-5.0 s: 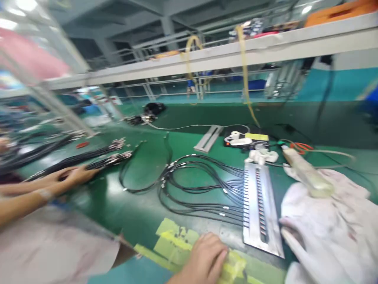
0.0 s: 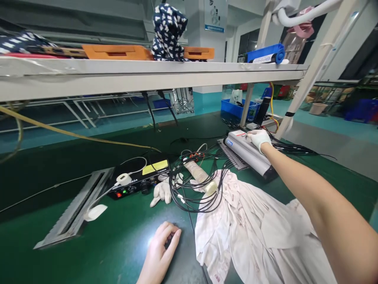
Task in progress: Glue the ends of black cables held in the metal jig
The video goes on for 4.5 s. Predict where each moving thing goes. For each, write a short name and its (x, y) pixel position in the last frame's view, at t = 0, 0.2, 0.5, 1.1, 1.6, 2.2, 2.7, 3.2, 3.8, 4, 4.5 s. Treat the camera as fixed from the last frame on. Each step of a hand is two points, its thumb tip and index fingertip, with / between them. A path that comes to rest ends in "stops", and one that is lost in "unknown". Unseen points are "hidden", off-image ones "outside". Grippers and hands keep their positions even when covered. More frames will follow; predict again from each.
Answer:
silver UV curing lamp: (251, 153) (237, 145) (234, 146) (233, 146) (239, 144) stops
black inline cord switch: hidden (184, 140) (184, 140) (184, 140) (184, 140) (180, 144) (175, 145) (174, 146) (172, 143) (174, 141) (165, 148)
left hand: (180, 232)/(179, 240) (179, 228)/(177, 238) (178, 228)/(176, 239) (178, 227)/(175, 239) (176, 226)/(176, 237) stops
right hand: (247, 134)/(249, 134) (234, 130)/(237, 130) (231, 131)/(234, 130) (224, 128)/(228, 126) (173, 149)/(175, 146) (169, 147)/(171, 144) (171, 154)/(171, 150) (172, 151)/(174, 147) (172, 146)/(176, 143) (175, 144)/(180, 141) (181, 136)/(184, 134)

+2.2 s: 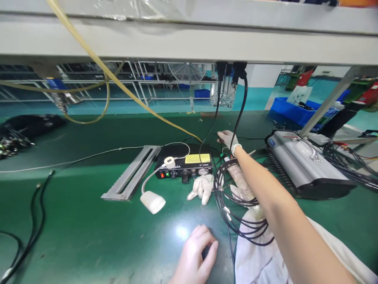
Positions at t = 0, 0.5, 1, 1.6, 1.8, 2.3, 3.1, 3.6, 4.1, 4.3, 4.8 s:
slotted metal jig: (133, 172) (133, 172) (133, 172) (133, 172) (133, 172) (133, 172) (133, 172) (133, 176) outside outside outside
black inline cord switch: (220, 140) (218, 140) (217, 141) (218, 138) (221, 136) (212, 143) (212, 143) (212, 143) (212, 143) (212, 143) hidden
left hand: (216, 241)/(213, 254) (216, 241)/(214, 254) (215, 240)/(214, 254) (215, 240)/(214, 254) (215, 242)/(214, 254) (214, 243)/(214, 254) (199, 230)/(193, 228) (128, 201)/(120, 193) outside outside outside
right hand: (213, 141)/(215, 139) (214, 150)/(214, 145) (215, 146)/(217, 143) (217, 142)/(221, 139) (221, 140)/(226, 138) (230, 133)/(233, 132) (271, 282)/(260, 271) (271, 255)/(263, 247) (270, 255)/(261, 245) (272, 256)/(263, 247) unknown

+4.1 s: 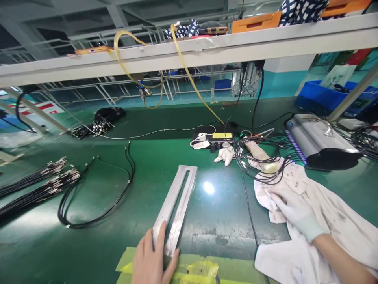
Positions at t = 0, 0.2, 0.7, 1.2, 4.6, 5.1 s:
slotted metal jig: (175, 208) (186, 219) (213, 224) (218, 223) (227, 219) (227, 219)
small bundle of black cables: (94, 193) (94, 193) (94, 193) (94, 193) (117, 231) (142, 227)
left hand: (172, 247)/(166, 222) (184, 264)/(179, 235) outside/(204, 222) (206, 280)/(209, 221) (94, 201)/(89, 198) (173, 181)/(170, 176)
right hand: (272, 195)/(267, 193) (274, 194)/(268, 193) outside/(222, 273) (224, 283)/(227, 275) unknown

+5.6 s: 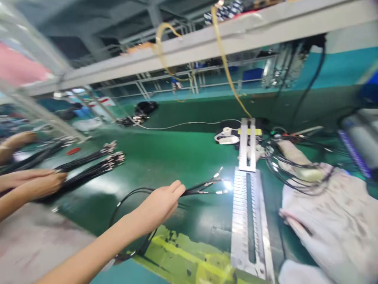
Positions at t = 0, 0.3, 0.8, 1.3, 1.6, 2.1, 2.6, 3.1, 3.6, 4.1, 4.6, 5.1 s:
small bundle of black cables: (151, 213) (178, 212) (181, 200) (179, 202) (183, 198) (189, 194) (188, 195) (188, 195) (192, 191) (194, 192) (191, 197) (188, 199)
left hand: (176, 199)/(183, 200) (217, 209)/(220, 208) (228, 193)/(228, 192) (226, 195)/(228, 199) (227, 192)/(228, 195) (248, 194)/(247, 196) (243, 195)/(242, 198) (235, 189)/(239, 192) (232, 183)/(240, 186) (232, 185)/(239, 186) (235, 200)/(236, 195) (221, 190)/(221, 192)

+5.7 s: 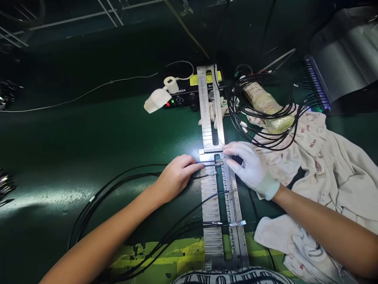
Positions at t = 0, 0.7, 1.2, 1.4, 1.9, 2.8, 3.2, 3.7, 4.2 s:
small bundle of black cables: (136, 207) (139, 203) (136, 207) (135, 208) (139, 203) (143, 199) (127, 216) (119, 221) (107, 240)
left hand: (193, 168)/(204, 167) (196, 167)/(206, 166) (193, 174)/(204, 166) (195, 181)/(202, 172) (194, 176)/(206, 170) (196, 175)/(205, 169) (198, 181)/(210, 171) (197, 181)/(210, 169) (192, 227)/(193, 211)
right hand: (229, 158)/(224, 154) (228, 159)/(224, 155) (228, 159)/(224, 155) (228, 159)/(224, 156) (228, 159)/(223, 156) (228, 159)/(224, 155) (223, 162)/(222, 149) (227, 155)/(223, 144) (228, 166)/(225, 153)

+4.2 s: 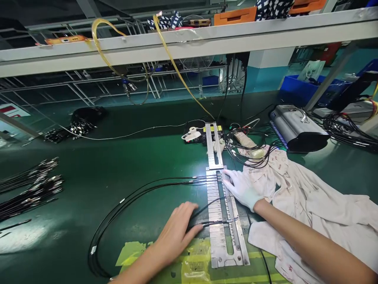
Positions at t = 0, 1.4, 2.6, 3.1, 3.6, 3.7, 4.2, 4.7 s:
small bundle of black cables: (145, 215) (156, 188) (162, 187) (153, 194) (158, 193) (158, 194) (158, 196) (162, 191)
left hand: (199, 219)/(200, 208) (205, 184)/(212, 183) (203, 189)/(210, 183) (210, 183)/(217, 179) (198, 206)/(199, 205) (189, 217)/(190, 217) (184, 224)/(183, 225) (191, 195)/(197, 194)
right hand: (225, 179)/(224, 172) (225, 180)/(223, 174) (225, 179)/(223, 174) (226, 179)/(223, 174) (226, 179)/(223, 174) (226, 179)/(223, 174) (226, 179)/(223, 174) (220, 195)/(213, 184)

